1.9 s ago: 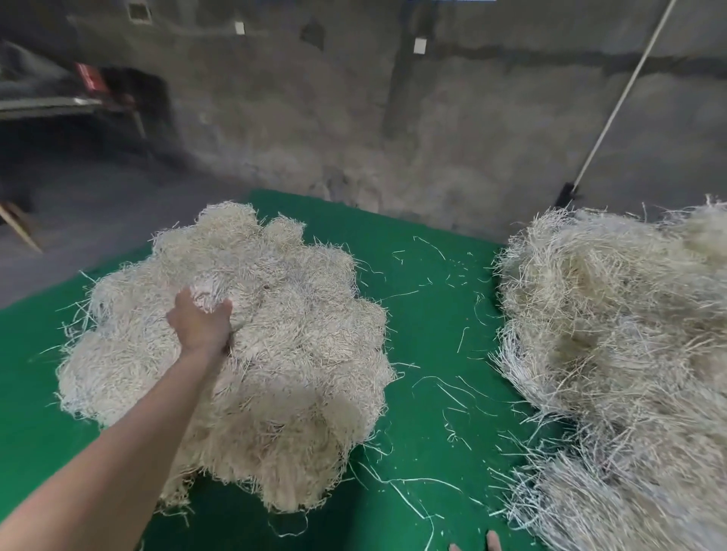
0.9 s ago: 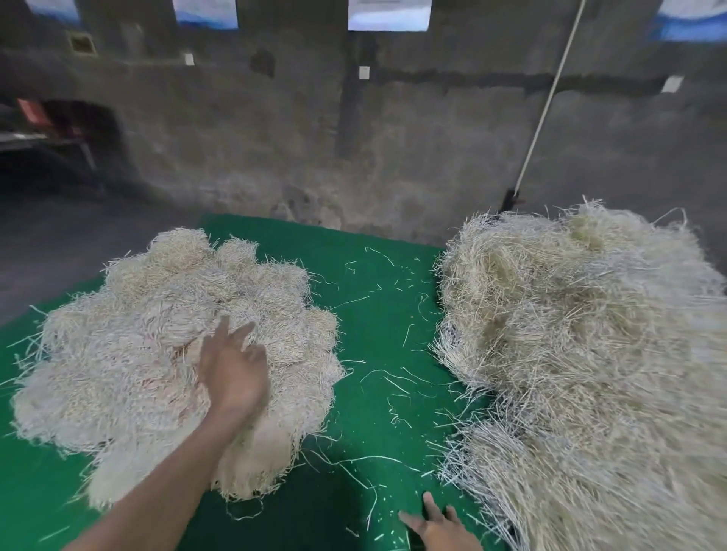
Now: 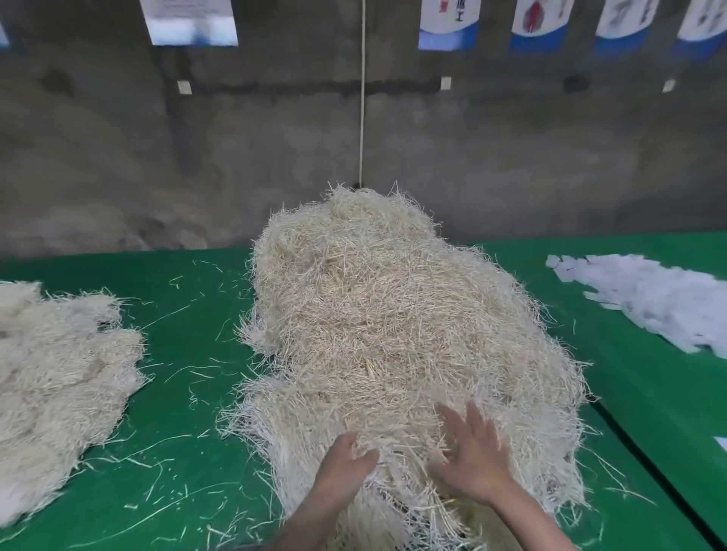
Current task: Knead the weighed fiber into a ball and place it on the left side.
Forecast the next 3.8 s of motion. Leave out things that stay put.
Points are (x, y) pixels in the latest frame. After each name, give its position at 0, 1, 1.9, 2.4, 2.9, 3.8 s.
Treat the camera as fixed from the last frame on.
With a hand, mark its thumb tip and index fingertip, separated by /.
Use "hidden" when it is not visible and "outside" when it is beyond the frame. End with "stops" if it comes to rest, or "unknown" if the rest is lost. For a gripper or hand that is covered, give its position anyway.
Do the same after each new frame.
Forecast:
bundle of pale straw fiber: hidden (391, 309) (345, 284) (300, 267) (295, 246) (325, 286)
left hand: (379, 449)/(359, 425) (421, 351)/(388, 285) (347, 260)/(342, 250) (305, 243)/(298, 241) (311, 229)/(311, 227) (291, 279)/(295, 276)
right hand: (420, 462)/(438, 396) (383, 309)/(378, 265) (386, 310)/(383, 293) (396, 428)/(395, 381) (347, 352)/(345, 337) (400, 390)/(400, 353)

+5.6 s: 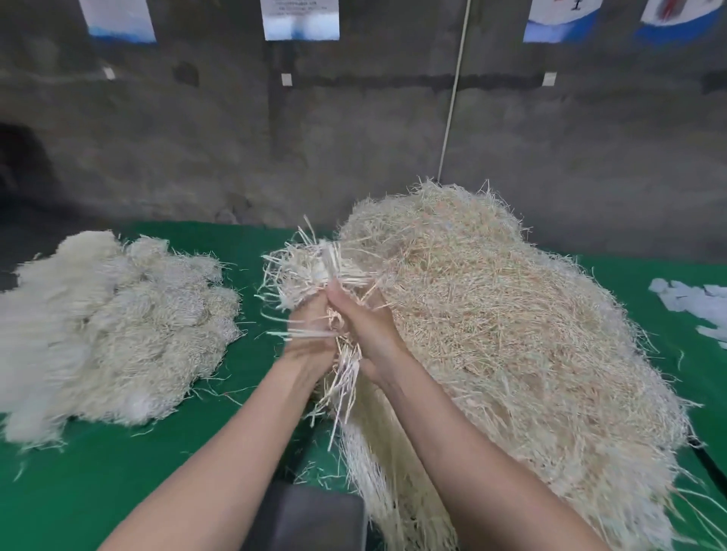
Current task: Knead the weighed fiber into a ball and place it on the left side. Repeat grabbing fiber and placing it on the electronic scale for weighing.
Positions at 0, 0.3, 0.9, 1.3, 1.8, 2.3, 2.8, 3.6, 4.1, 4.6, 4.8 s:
bundle of pale straw fiber: (318, 290) (292, 338) (313, 483) (312, 524) (317, 529) (311, 530) (313, 539) stops
right hand: (318, 290)/(347, 289) (302, 348)/(302, 304) (294, 528)/(306, 466) (318, 543)/(319, 489) outside/(320, 488) outside/(309, 479) outside/(305, 479) (268, 548)/(299, 446) (272, 545)/(296, 448) (346, 472)/(355, 427) (427, 446)/(418, 423)

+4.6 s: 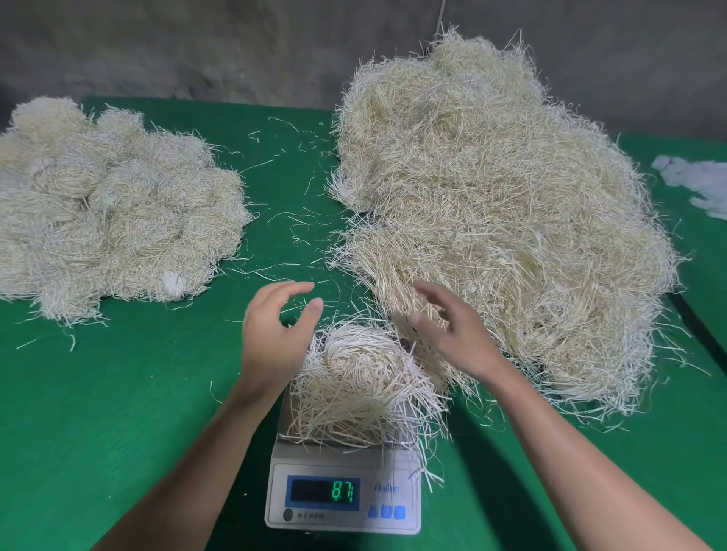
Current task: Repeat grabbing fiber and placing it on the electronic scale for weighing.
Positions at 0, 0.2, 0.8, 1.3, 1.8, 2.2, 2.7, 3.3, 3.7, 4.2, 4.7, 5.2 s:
small tuft of pale fiber strands: hidden hidden hidden (416, 247) (455, 235) (437, 242) (423, 236) (424, 202) (406, 169) (409, 266) hidden hidden
left hand: (314, 300)/(314, 282) (349, 269)/(347, 253) (400, 202)/(410, 196) (410, 248)/(405, 256) (460, 216)/(447, 227) (440, 211)/(418, 227) (424, 210)/(422, 214) (430, 192)/(428, 205) (391, 102)/(397, 116) (409, 284)/(398, 295) (352, 328)/(369, 326) (347, 355)/(347, 313)
right hand: (405, 314)/(407, 279) (465, 296)/(455, 279) (379, 306)/(403, 316) (427, 270)/(433, 263) (441, 189)/(465, 201) (435, 218)/(424, 214) (430, 212)/(421, 206) (428, 220)/(418, 138) (453, 258)/(447, 257) (431, 259)/(416, 233) (360, 330)/(354, 297) (351, 360)/(355, 317)

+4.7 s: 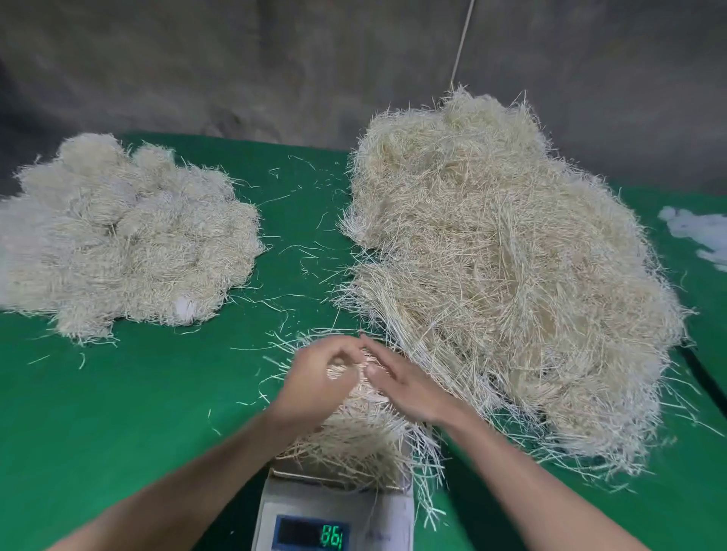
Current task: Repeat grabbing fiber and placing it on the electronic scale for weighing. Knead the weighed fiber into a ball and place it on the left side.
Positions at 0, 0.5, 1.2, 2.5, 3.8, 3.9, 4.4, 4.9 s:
bundle of pale straw fiber: (354, 418) (346, 421) (343, 426) (342, 421) (404, 287) (395, 277) (419, 244) (408, 262)
left hand: (353, 363)/(370, 363) (347, 390)/(350, 347) (345, 356)/(346, 323) (340, 391)/(337, 357) (386, 241)/(402, 264) (380, 218)/(396, 244) (373, 255)/(426, 277) (386, 221)/(407, 246)
right hand: (361, 365)/(357, 332) (351, 395)/(357, 352) (359, 409)/(359, 340) (343, 468)/(341, 361) (377, 239)/(393, 204) (380, 250)/(374, 230) (459, 203)/(463, 227) (385, 239)/(393, 216)

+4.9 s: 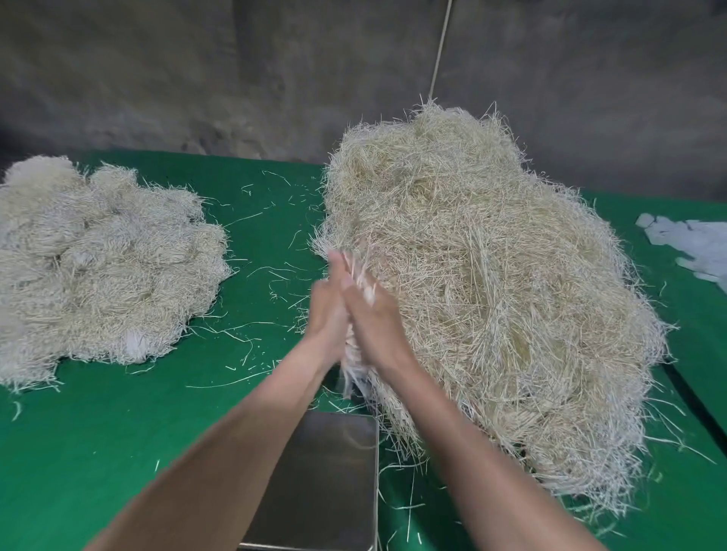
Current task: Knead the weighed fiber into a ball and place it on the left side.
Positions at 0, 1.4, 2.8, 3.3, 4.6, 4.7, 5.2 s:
bundle of pale straw fiber: (353, 304) (383, 274) (393, 292) (390, 300) (400, 304) (381, 299) (404, 330)
left hand: (336, 253)/(364, 278) (329, 259)/(385, 282) (362, 245)/(373, 260) (365, 261)/(379, 285) (382, 266)/(400, 289) (373, 271)/(387, 286) (404, 267)/(393, 273)
right hand: (329, 277)/(343, 248) (399, 228)/(408, 233) (426, 232)/(410, 236) (399, 283)/(390, 292) (406, 264)/(395, 298) (385, 275)/(377, 312) (404, 260)/(388, 260)

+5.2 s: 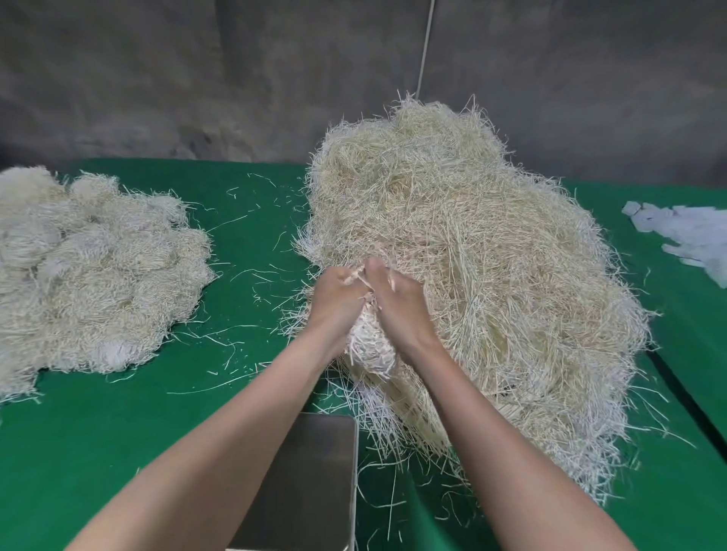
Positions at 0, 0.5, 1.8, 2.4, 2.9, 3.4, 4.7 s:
bundle of pale straw fiber: (367, 327) (371, 320) (348, 303) (341, 310) (332, 300) (341, 313) hidden
left hand: (372, 264)/(364, 271) (346, 274)/(354, 311) (331, 280)/(346, 295) (338, 254)/(340, 275) (334, 280)/(344, 310) (315, 285)/(337, 292) unknown
right hand: (367, 257)/(355, 258) (392, 283)/(376, 321) (362, 286)/(345, 303) (337, 264)/(332, 258) (338, 286)/(342, 284) (350, 304)/(382, 286) unknown

